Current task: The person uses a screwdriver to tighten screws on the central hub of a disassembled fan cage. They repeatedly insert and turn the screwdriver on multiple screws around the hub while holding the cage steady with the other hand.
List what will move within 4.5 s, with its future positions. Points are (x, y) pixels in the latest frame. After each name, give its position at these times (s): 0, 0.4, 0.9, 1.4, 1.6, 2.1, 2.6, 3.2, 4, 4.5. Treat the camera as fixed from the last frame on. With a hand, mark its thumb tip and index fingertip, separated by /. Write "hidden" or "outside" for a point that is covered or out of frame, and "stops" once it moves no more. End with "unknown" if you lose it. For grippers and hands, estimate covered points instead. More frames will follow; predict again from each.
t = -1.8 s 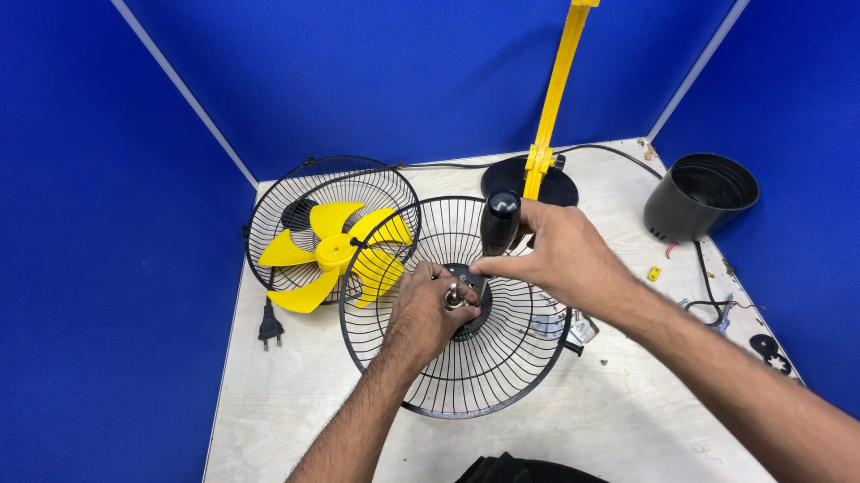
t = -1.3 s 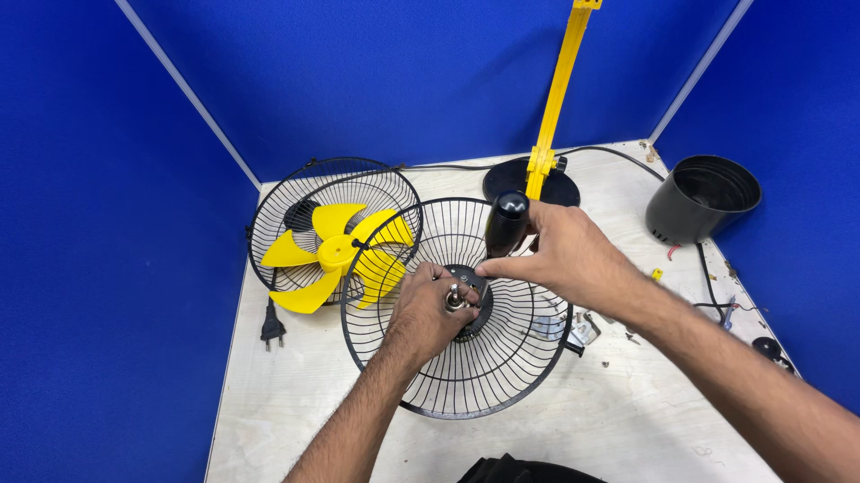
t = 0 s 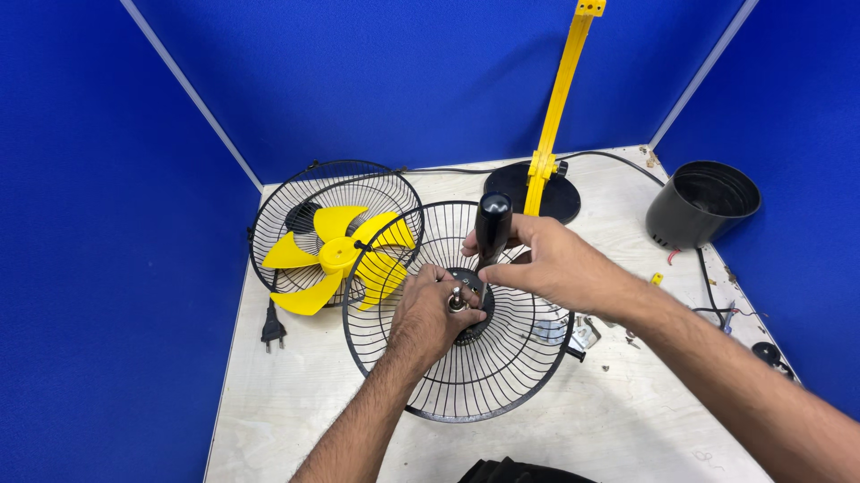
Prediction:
black-handled screwdriver: (490, 239) (499, 243) (489, 239) (501, 243) (490, 254) (474, 259) (482, 251) (488, 240) (494, 248) (498, 258)
right hand: (478, 280)/(468, 248) (481, 278)/(478, 258) (479, 275)/(473, 251) (477, 277)/(478, 252) (491, 292)/(478, 274) (481, 296)/(477, 275) (480, 292)/(468, 265) (486, 281)/(486, 264) (488, 288)/(494, 271) (490, 294)/(487, 277)

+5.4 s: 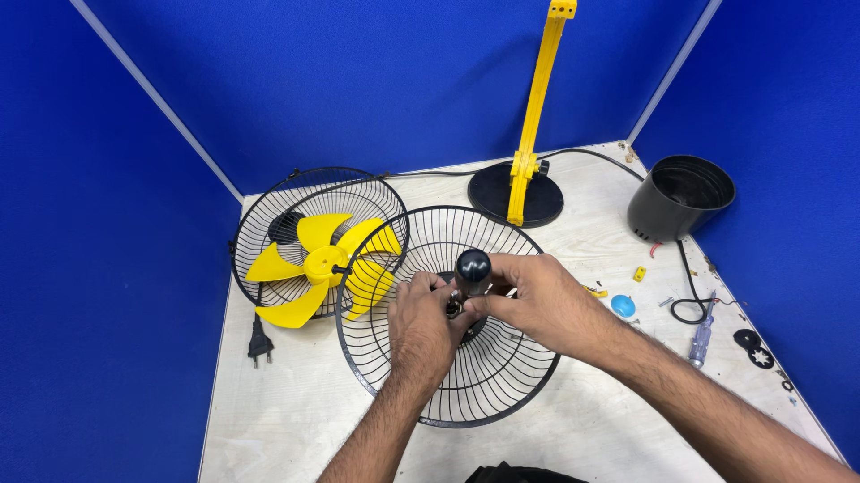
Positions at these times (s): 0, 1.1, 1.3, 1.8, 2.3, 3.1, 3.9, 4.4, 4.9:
black-handled screwdriver: (472, 275) (461, 263) (532, 198) (666, 276) (625, 348) (614, 353) stops
left hand: (477, 314)/(457, 295) (475, 318)/(455, 300) (471, 318)/(460, 309) (451, 312)/(453, 302) (452, 320)/(442, 306) (451, 314)/(436, 308) (453, 319)/(435, 317) (457, 319)/(437, 317) (452, 336)/(438, 310)
right hand: (477, 308)/(479, 308) (464, 298)/(464, 285) (509, 235)/(504, 215) (650, 284)/(651, 267) (631, 366)/(624, 333) (641, 355)/(634, 334) (581, 339)/(585, 325) (566, 328)/(573, 321) (559, 325)/(558, 313)

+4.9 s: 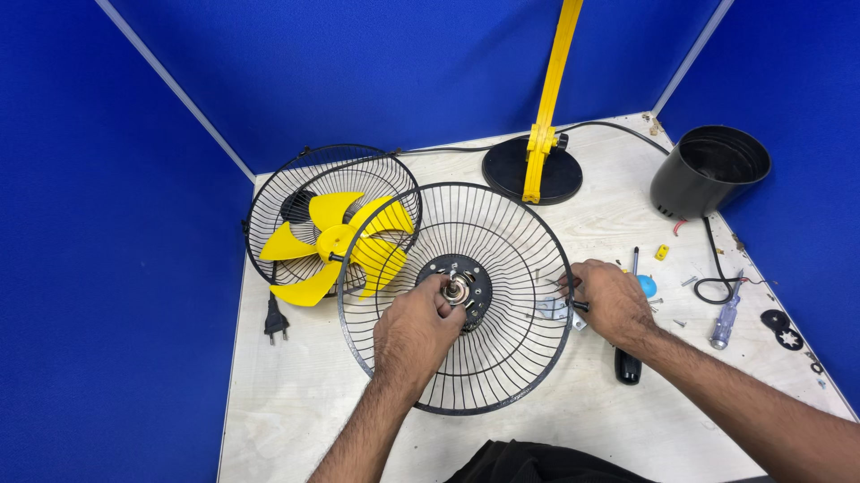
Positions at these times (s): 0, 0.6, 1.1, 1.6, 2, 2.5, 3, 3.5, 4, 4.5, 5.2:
black wire fan cage with motor hub: (454, 293) (450, 293) (452, 293) (452, 295) (450, 294) (455, 297) (449, 289) (437, 286) (436, 284) (436, 279) (444, 286)
left hand: (458, 313)/(444, 288) (456, 305)/(433, 263) (453, 289)/(442, 274) (451, 296)/(445, 278) (451, 295)/(449, 274) (305, 345)/(292, 329) (476, 356)/(415, 301) (464, 306)/(432, 273) (459, 309)/(423, 271) (458, 304)/(421, 265) (468, 316)/(425, 273)
right hand: (569, 301)/(569, 289) (554, 257)/(540, 272) (550, 284)/(536, 276) (546, 294)/(533, 286) (543, 304)/(530, 300) (545, 297)/(534, 310) (535, 320)/(520, 312) (510, 233)/(503, 245) (507, 243)/(493, 251) (510, 242)/(497, 249) (515, 253)/(503, 259)

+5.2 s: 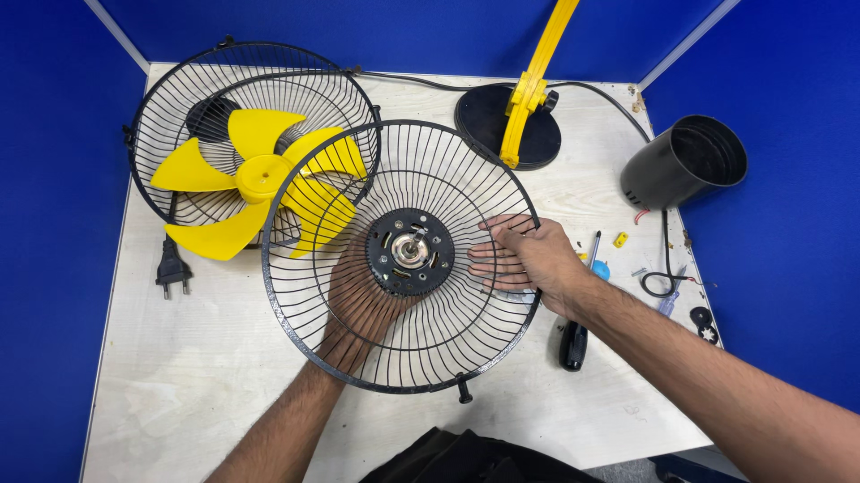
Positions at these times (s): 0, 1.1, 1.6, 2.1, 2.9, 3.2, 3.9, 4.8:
black wire fan cage with motor hub: (408, 252) (406, 252) (441, 268) (488, 292) (479, 281) (475, 284) (472, 280) (482, 285)
small silver screw: (659, 333) (659, 333) (659, 333) (659, 333) hidden hidden hidden (705, 262)
left hand: (432, 290)/(387, 234) (433, 299)/(368, 225) (327, 324)/(319, 286) (464, 292)/(448, 241) (492, 336)/(455, 265) (488, 339)/(456, 269) (487, 335)/(455, 269) (500, 341)/(468, 267)
right hand: (500, 227)/(482, 231) (498, 213)/(482, 225) (630, 263)/(614, 264) (594, 312)/(593, 305) (700, 301)/(692, 295) (676, 299)/(666, 298) (685, 325)/(684, 319) (710, 271)/(704, 260)

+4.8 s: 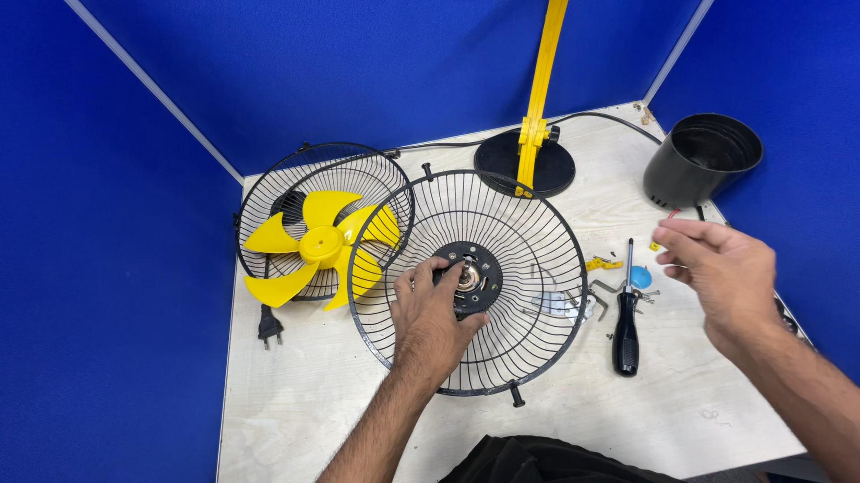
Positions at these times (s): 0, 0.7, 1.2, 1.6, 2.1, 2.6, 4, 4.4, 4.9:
black-handled screwdriver: (626, 319) (626, 319) (626, 319) (626, 319) (626, 319) (626, 319) (655, 245) (597, 263) (591, 250)
small silver screw: (656, 233) (480, 262) (480, 264) (485, 268) (481, 265) hidden (484, 270) stops
left hand: (488, 325)/(456, 270) (484, 328)/(455, 271) (484, 326)/(456, 272) (485, 326)/(457, 272) (486, 325)/(459, 272) (485, 321)/(455, 269) (486, 280)/(474, 265) (487, 281)/(476, 270) (489, 279)/(482, 271)
right hand: (665, 240)/(663, 234) (489, 269)/(492, 260) (492, 270)/(491, 265) (495, 270)/(497, 265) (491, 269)/(491, 263) (534, 226)/(538, 220) (664, 277)/(660, 261) (602, 285)/(625, 259) (598, 271)/(630, 221)

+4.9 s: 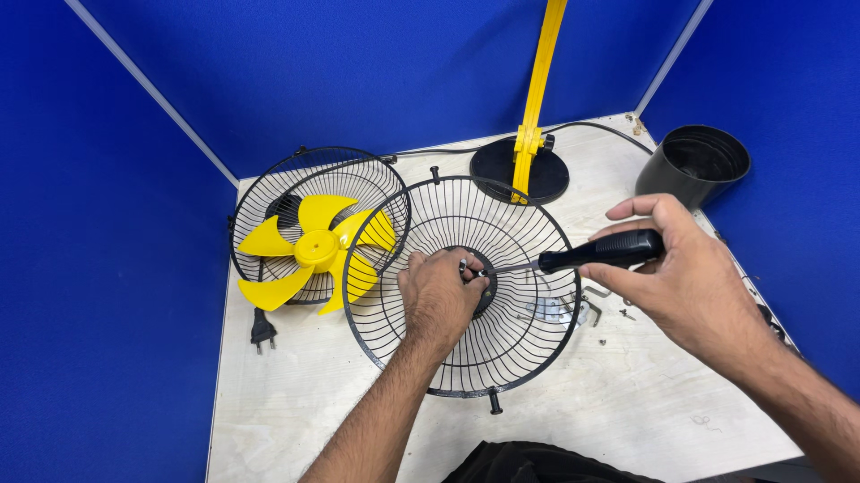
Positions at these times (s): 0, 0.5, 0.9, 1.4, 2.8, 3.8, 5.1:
black-handled screwdriver: (585, 255) (524, 214) (499, 205) (489, 212) (495, 203) (486, 205) (509, 201)
left hand: (485, 283)/(478, 275) (485, 281)/(475, 272) (490, 278)/(476, 275) (485, 281)/(473, 271) (486, 272)/(483, 263) (484, 271)/(485, 265) (485, 274)/(482, 258)
right hand: (592, 273)/(622, 226) (528, 228)/(518, 190) (502, 240)/(522, 214) (480, 249)/(493, 223) (490, 241)/(481, 220) (488, 236)/(478, 221) (486, 239)/(482, 214)

